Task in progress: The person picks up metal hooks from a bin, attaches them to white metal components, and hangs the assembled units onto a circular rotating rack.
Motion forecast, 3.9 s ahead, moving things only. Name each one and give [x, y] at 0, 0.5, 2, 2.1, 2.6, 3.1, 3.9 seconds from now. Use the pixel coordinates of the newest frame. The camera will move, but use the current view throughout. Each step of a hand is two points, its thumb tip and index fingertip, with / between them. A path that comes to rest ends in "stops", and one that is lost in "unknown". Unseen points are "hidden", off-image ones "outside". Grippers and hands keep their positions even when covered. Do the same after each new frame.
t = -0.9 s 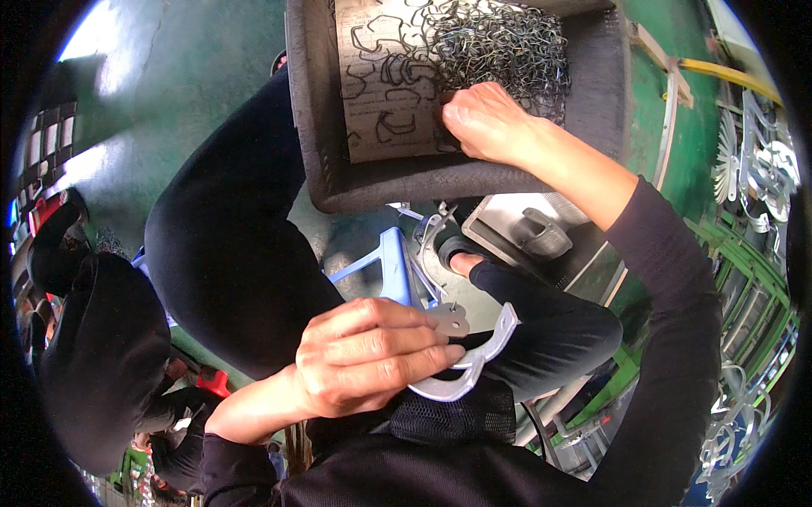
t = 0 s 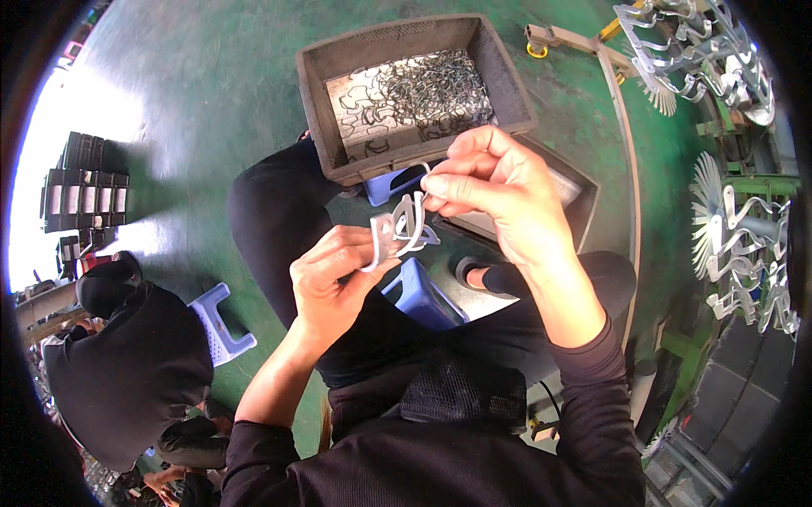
bunch of white curved metal brackets: [397, 232] [364, 223] [402, 237] [402, 236] [391, 241] [401, 264] [493, 341]
small metal wire hook: [425, 170] [432, 229] hidden hidden hidden hidden hidden
small metal wire hook: hidden hidden [361, 95] [364, 94] [366, 81] [409, 84] [627, 276]
left hand: [389, 261]/[388, 244] [334, 226]/[357, 200] [408, 274]/[405, 242] [408, 270]/[406, 242] [416, 301]/[402, 264] [416, 306]/[402, 273] [451, 379]/[451, 360]
right hand: [439, 179]/[450, 157] [446, 247]/[476, 224] [366, 90]/[362, 87] [373, 90]/[368, 87] [367, 77]/[370, 70] [419, 77]/[409, 75] [643, 327]/[646, 233]

